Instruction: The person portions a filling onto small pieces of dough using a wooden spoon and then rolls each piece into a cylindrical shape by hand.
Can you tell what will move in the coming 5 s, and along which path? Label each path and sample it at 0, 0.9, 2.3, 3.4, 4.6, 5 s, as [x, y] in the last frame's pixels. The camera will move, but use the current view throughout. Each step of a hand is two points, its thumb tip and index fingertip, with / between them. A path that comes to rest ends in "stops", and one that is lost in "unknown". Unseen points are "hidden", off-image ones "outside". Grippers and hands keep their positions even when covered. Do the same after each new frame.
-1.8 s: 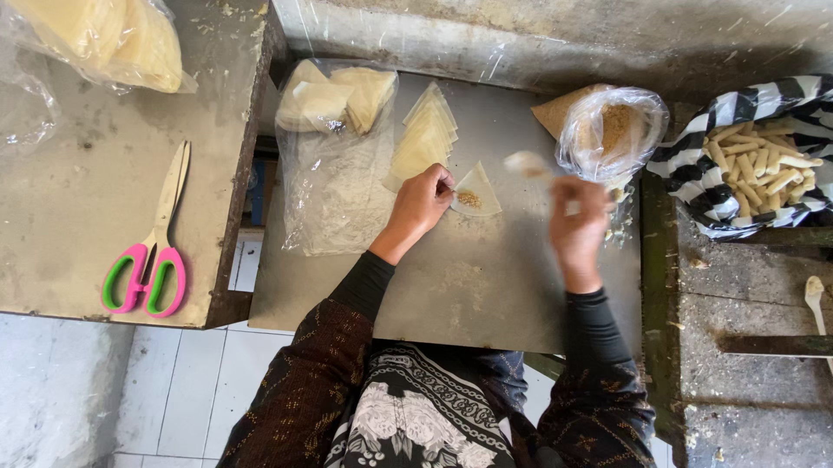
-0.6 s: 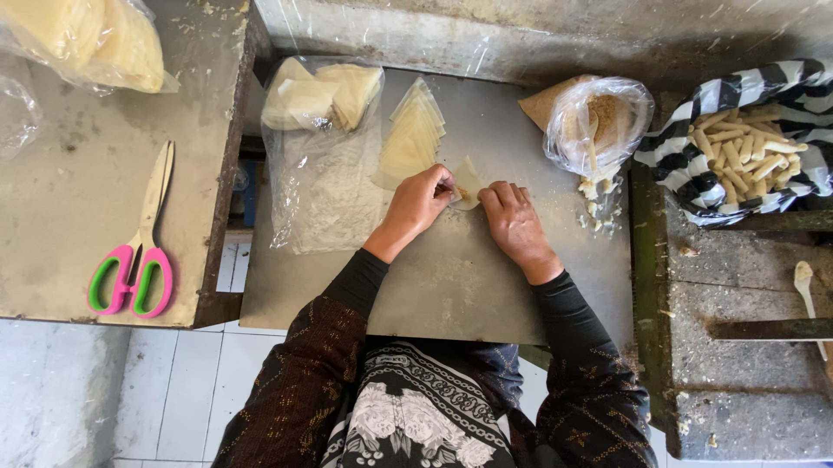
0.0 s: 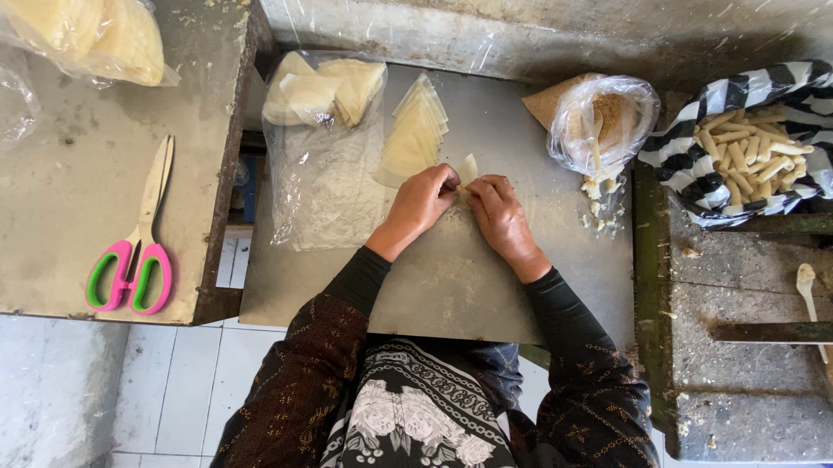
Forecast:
thin triangular dough wrapper: [466, 179] [463, 180] [459, 196] [458, 192] [460, 162] [474, 158]
left hand: [457, 190]/[453, 181] [460, 195]/[461, 184] [453, 197]/[446, 191] [452, 186]/[446, 184] [402, 160]/[388, 155] [399, 174]/[382, 169]
right hand: [471, 198]/[472, 185] [466, 205]/[468, 190] [462, 203]/[465, 193] [466, 193]/[468, 186] [448, 175]/[465, 132] [485, 166]/[488, 157]

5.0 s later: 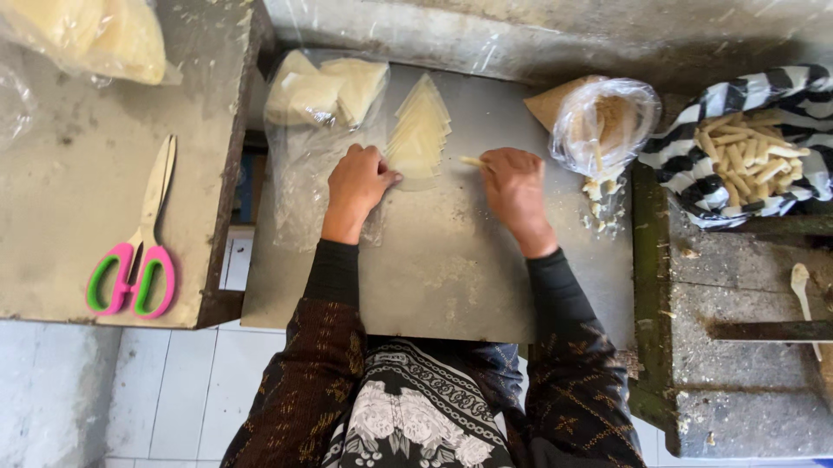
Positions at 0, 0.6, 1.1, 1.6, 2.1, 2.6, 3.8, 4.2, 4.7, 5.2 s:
small wooden spoon: [596, 140] [596, 140] [596, 140] [596, 140] [596, 140] [596, 140] [625, 139] [529, 172] [487, 193] [484, 194]
thin triangular dough wrapper: [414, 156] [408, 161] [406, 151] [454, 144] [474, 175] [474, 190] stops
left hand: [400, 177]/[382, 173] [398, 160]/[380, 149] [397, 150]/[386, 142] [396, 147]/[393, 149] [451, 174]/[450, 170] [452, 187]/[447, 179] stops
right hand: [486, 169]/[489, 160] [720, 154]/[733, 140] [399, 189]/[417, 154] [469, 138]/[467, 135] [476, 194]/[474, 190] [587, 152]/[589, 153] [635, 160]/[631, 159] [551, 184]/[547, 185] [507, 199]/[509, 197] [505, 200]/[506, 200]

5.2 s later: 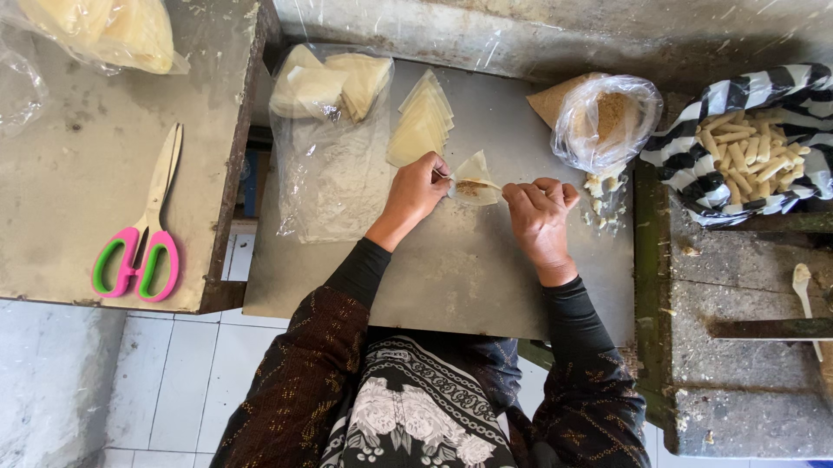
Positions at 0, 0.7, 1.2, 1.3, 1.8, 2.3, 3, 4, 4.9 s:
small wooden spoon: [487, 186] [621, 130] [591, 133] stops
left hand: [451, 180]/[444, 174] [453, 181]/[447, 174] [455, 175]/[448, 170] [457, 177]/[451, 171] [458, 183]/[454, 173] [455, 187]/[455, 180] [462, 194]/[458, 183] [460, 201]/[453, 191] [452, 184]/[450, 184]
right hand: [507, 193]/[508, 192] [648, 142]/[653, 144] [492, 206]/[488, 196] [492, 202]/[487, 196] [478, 194]/[472, 183] [468, 197]/[469, 188] stops

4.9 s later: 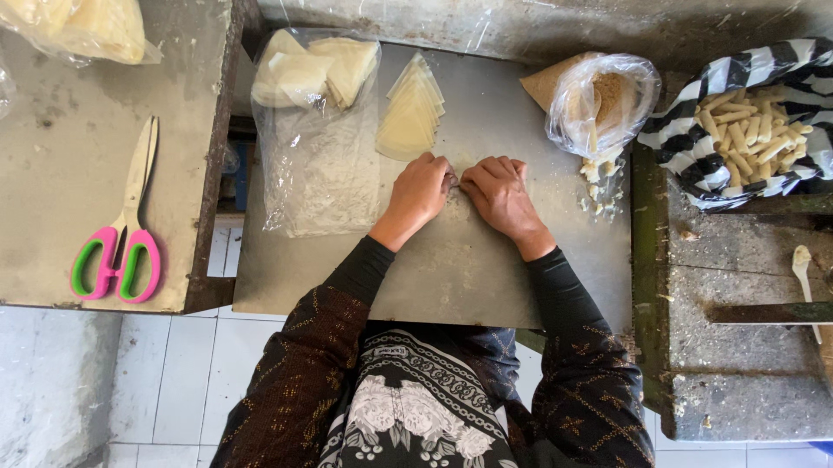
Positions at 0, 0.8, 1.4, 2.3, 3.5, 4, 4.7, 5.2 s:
small wooden spoon: [592, 120] [592, 120] [592, 120] [592, 120] [592, 120] [592, 120] [592, 120] [620, 112]
thin triangular dough wrapper: [457, 179] [461, 176] [458, 155] hidden hidden hidden hidden hidden
thin triangular dough wrapper: [406, 127] [406, 127] [406, 127] [406, 127] [427, 125] [483, 132] [469, 163] [473, 165]
left hand: [448, 177]/[446, 177] [456, 179]/[447, 173] [421, 141]/[414, 135] [392, 149]/[379, 144] [398, 132]/[390, 121] [446, 161]/[446, 153] [449, 164]/[444, 160] [449, 163]/[443, 161]
right hand: [465, 185]/[466, 179] [468, 174]/[469, 169] [451, 172]/[465, 136] [629, 109]/[619, 108] [449, 125]/[450, 122] [495, 147]/[490, 150] [590, 131]/[606, 124] [621, 120]/[625, 126]

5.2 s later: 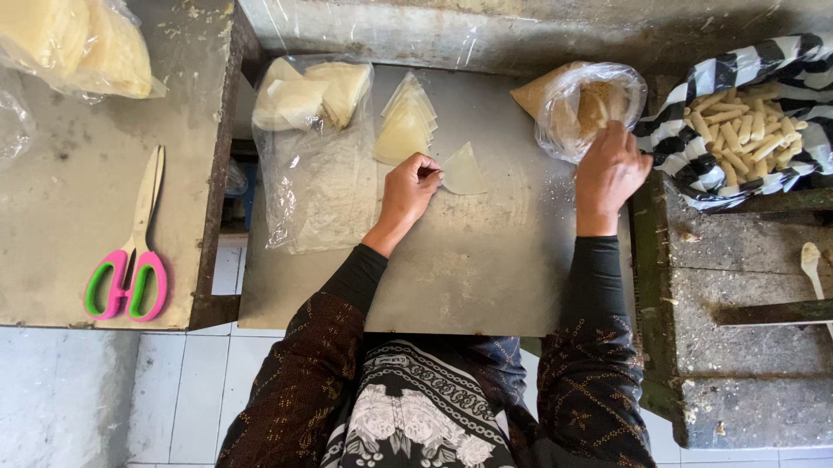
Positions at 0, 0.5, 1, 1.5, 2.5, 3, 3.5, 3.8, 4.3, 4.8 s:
small wooden spoon: [601, 114] [596, 123] [572, 125] [475, 176] [538, 141] [589, 128] stops
left hand: [441, 173]/[436, 171] [440, 174]/[433, 170] [437, 173]/[431, 172] [436, 175]/[429, 170] [435, 175]/[429, 169] [437, 175]/[432, 168] [442, 172]/[439, 166] [444, 180]/[442, 169] [445, 184]/[446, 178] [449, 193]/[446, 179]
right hand: [608, 123]/[612, 128] [617, 130]/[608, 130] [594, 139]/[587, 144] [500, 175]/[498, 173] [569, 148]/[567, 148] [549, 144]/[565, 128] [481, 188]/[477, 184] [468, 184]/[465, 178] [458, 189]/[457, 181] [459, 185]/[457, 181]

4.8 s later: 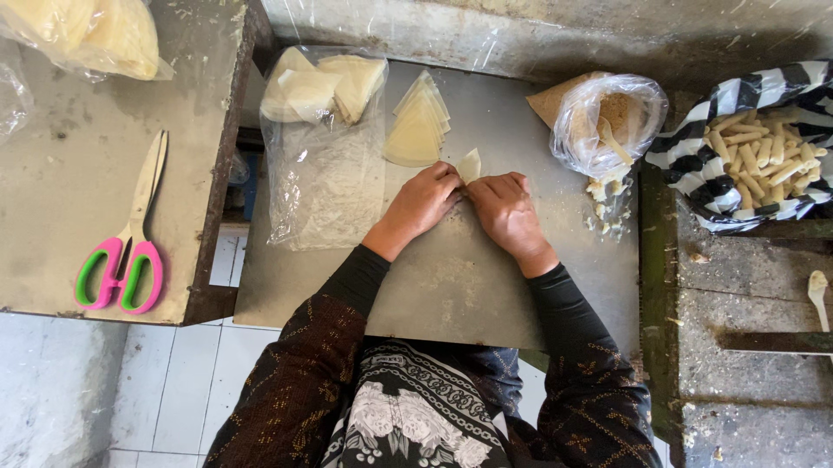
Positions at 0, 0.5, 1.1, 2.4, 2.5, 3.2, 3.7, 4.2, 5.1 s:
thin triangular dough wrapper: [467, 173] [466, 181] [466, 186] [464, 179] [462, 181] [463, 159] [492, 146] hidden hidden
thin triangular dough wrapper: [413, 135] [413, 135] [413, 135] [413, 135] [413, 135] [413, 135] [413, 135] [408, 140] [481, 117]
left hand: [460, 199]/[458, 185] [461, 200]/[459, 192] [460, 201]/[453, 190] [459, 183]/[450, 181] [456, 177]/[448, 176] [413, 144]/[405, 143] [395, 158]/[379, 149] [391, 145]/[380, 141] [406, 148]/[402, 138]
right hand: [472, 192]/[470, 188] [476, 195]/[474, 188] [468, 201]/[471, 194] [473, 181]/[474, 172] [479, 187]/[474, 184] [455, 170]/[471, 133] [504, 153]/[504, 149] unknown

